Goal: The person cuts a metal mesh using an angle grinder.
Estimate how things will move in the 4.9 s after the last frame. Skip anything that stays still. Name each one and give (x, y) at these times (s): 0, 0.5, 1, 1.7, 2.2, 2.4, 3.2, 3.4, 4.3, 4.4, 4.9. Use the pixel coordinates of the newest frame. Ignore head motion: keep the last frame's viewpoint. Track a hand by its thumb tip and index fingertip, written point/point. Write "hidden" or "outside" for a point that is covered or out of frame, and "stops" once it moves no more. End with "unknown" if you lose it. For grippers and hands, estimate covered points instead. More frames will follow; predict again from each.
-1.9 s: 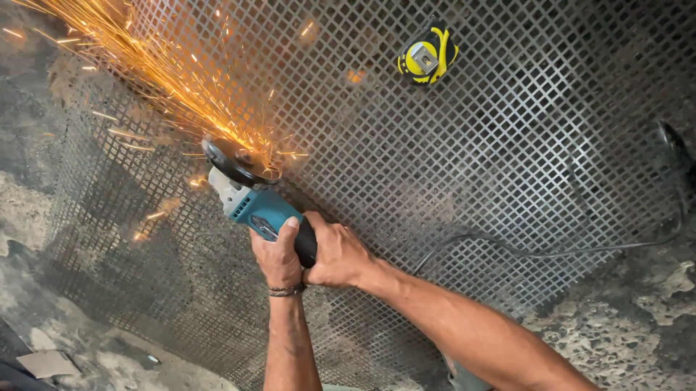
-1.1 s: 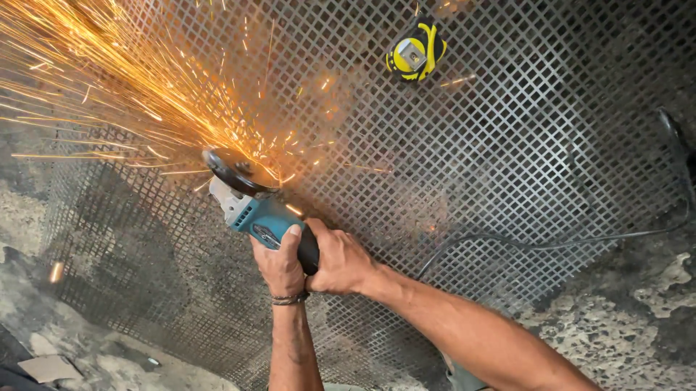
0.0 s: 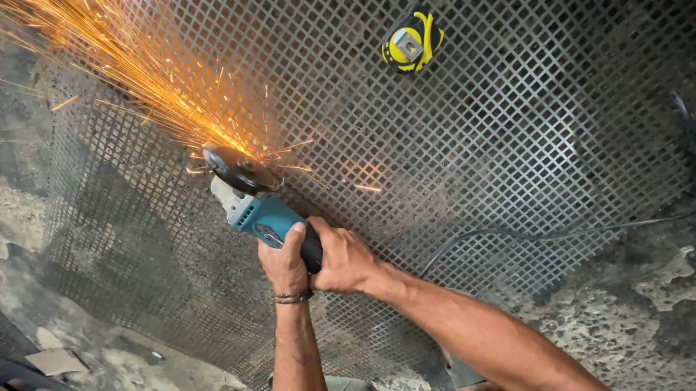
teal angle grinder: (261, 213) (264, 214) (265, 216) (266, 218) (268, 223) (268, 224) (269, 226) (270, 228) (273, 233) stops
left hand: (304, 219)/(282, 220) (307, 222)/(286, 224) (308, 223)/(288, 226) (311, 225)/(288, 225) (312, 228)/(290, 230) (312, 228)/(292, 231) (314, 231)/(293, 236) (314, 231)/(293, 236) (315, 238)/(295, 242) stops
right hand: (308, 279)/(309, 229) (308, 281)/(312, 233) (316, 282)/(314, 235) (318, 285)/(314, 235) (321, 288)/(315, 239) (323, 288)/(315, 239) (322, 289)/(316, 243) (323, 290)/(318, 243) (324, 295)/(320, 249) stops

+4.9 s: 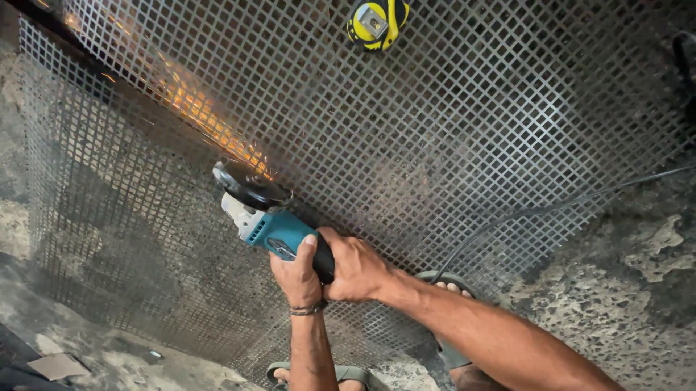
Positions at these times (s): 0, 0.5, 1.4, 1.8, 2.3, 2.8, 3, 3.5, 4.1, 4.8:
teal angle grinder: (271, 227) (273, 229) (276, 235) (276, 236) (278, 236) (280, 236) (281, 237) (283, 239) (284, 240) (288, 246)
left hand: (314, 233)/(294, 237) (319, 232)/(297, 237) (319, 235)/(297, 241) (321, 238)/(299, 242) (321, 237)/(299, 244) (326, 242)/(304, 249) (326, 241)/(305, 248) (327, 241)/(305, 247) (326, 245)/(305, 248) (333, 248)/(309, 252)
right hand: (324, 291)/(319, 243) (327, 292)/(320, 243) (328, 295)/(320, 246) (330, 297)/(323, 250) (332, 294)/(324, 249) (333, 298)/(325, 250) (335, 299)/(326, 250) (335, 299)/(328, 252) (337, 302)/(330, 255) (339, 307)/(333, 261)

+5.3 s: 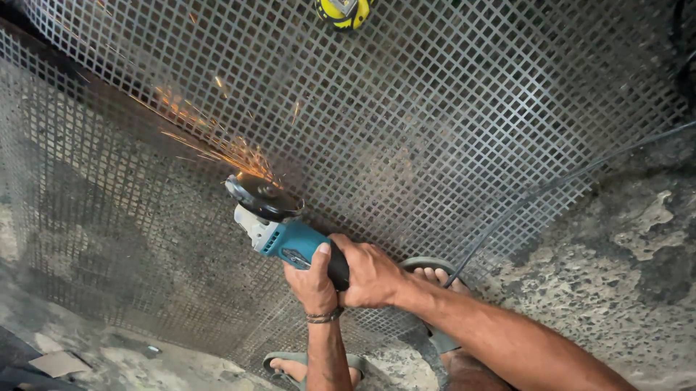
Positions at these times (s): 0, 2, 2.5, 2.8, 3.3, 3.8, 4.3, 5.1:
teal angle grinder: (284, 237) (205, 238) (64, 353) (226, 252) (269, 262) (277, 260) (278, 250) (366, 295)
left hand: (328, 241)/(305, 244) outside/(89, 343) outside/(123, 297) (307, 270)/(268, 235) (317, 257)/(309, 253) (324, 261)/(293, 249) (444, 308)/(428, 317) (383, 312)/(357, 323)
right hand: (338, 298)/(331, 250) (420, 219)/(442, 217) (271, 375)/(191, 316) (325, 339)/(305, 263) (332, 340)/(335, 276) (345, 338)/(337, 277) (366, 323)/(345, 260) (461, 378)/(416, 289)

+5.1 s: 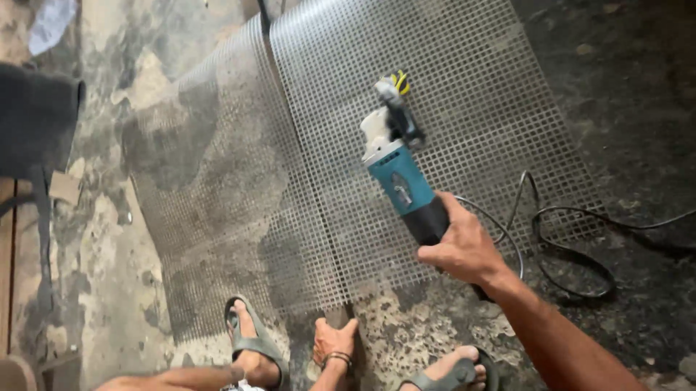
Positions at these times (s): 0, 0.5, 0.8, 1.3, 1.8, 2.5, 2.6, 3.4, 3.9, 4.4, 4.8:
teal angle grinder: (399, 174) (419, 179) (421, 181) (427, 193) (416, 187) (286, 167) (286, 169) (284, 169) (284, 171) stops
dark support bar: (340, 321) (354, 319) (349, 312) (349, 292) (348, 314) stops
left hand: (354, 322)/(326, 325) (356, 317)/(319, 294) (349, 306)/(315, 284) (356, 286)/(323, 266) (353, 256)/(347, 251) (312, 186)/(300, 184) (310, 186)/(299, 184) (306, 186)/(296, 187) (306, 190)/(295, 191) (306, 191)/(294, 193) (303, 193)/(291, 196)
right hand: (424, 255)/(422, 200) (442, 260)/(439, 204) (447, 265)/(444, 213) (432, 276)/(438, 225) (417, 277)/(432, 231) (295, 227)/(314, 196) (295, 226)/(314, 195) (288, 223)/(311, 197) (287, 223)/(311, 200) stops

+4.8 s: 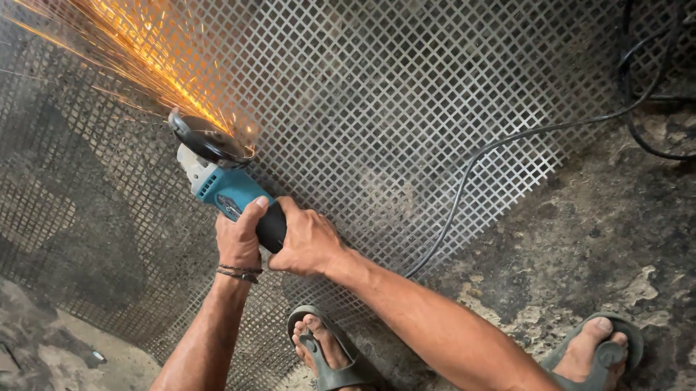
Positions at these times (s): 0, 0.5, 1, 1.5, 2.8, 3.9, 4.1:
teal angle grinder: (226, 189) (229, 192) (230, 193) (232, 197) (235, 201) (240, 204) (240, 204)
left hand: (265, 198)/(250, 203) (269, 202)/(253, 206) (270, 203)/(254, 208) (273, 205)/(258, 211) (278, 210)/(260, 215) (282, 215)/(266, 218) (284, 215)/(267, 219)
right hand: (265, 258)/(280, 207) (267, 261)/(283, 211) (269, 262)/(283, 213) (271, 266)/(285, 217) (274, 272)/(289, 222) (284, 278)/(291, 224) (287, 279)/(291, 227)

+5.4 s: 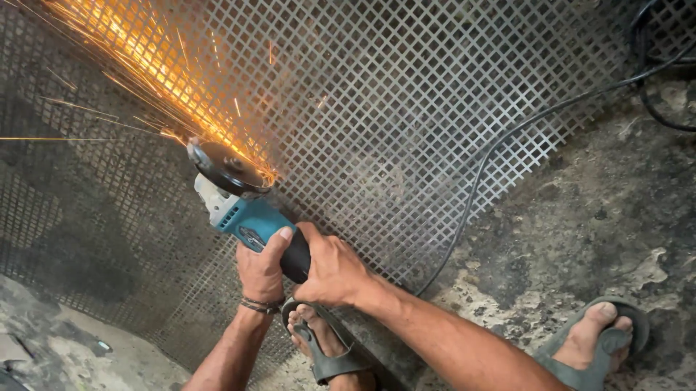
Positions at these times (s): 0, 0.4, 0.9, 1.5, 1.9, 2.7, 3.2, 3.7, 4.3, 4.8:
teal angle grinder: (247, 217) (248, 219) (252, 224) (253, 229) (255, 234) (260, 240) (261, 242) (263, 246) (265, 249) (268, 251)
left hand: (291, 226)/(273, 231) (294, 228)/(275, 233) (295, 233)/(280, 238) (298, 237)/(279, 242) (300, 244)/(279, 243) (303, 249)/(283, 251) (305, 250)/(284, 251) (306, 250)/(285, 253) (309, 253)/(287, 256) (312, 255)/(289, 256)
right hand: (295, 288)/(299, 232) (295, 290)/(299, 236) (303, 297)/(302, 240) (307, 300)/(303, 243) (309, 304)/(303, 247) (313, 310)/(307, 251) (313, 312)/(308, 254) (320, 311)/(311, 258) (323, 313)/(313, 261) (324, 316)/(316, 264)

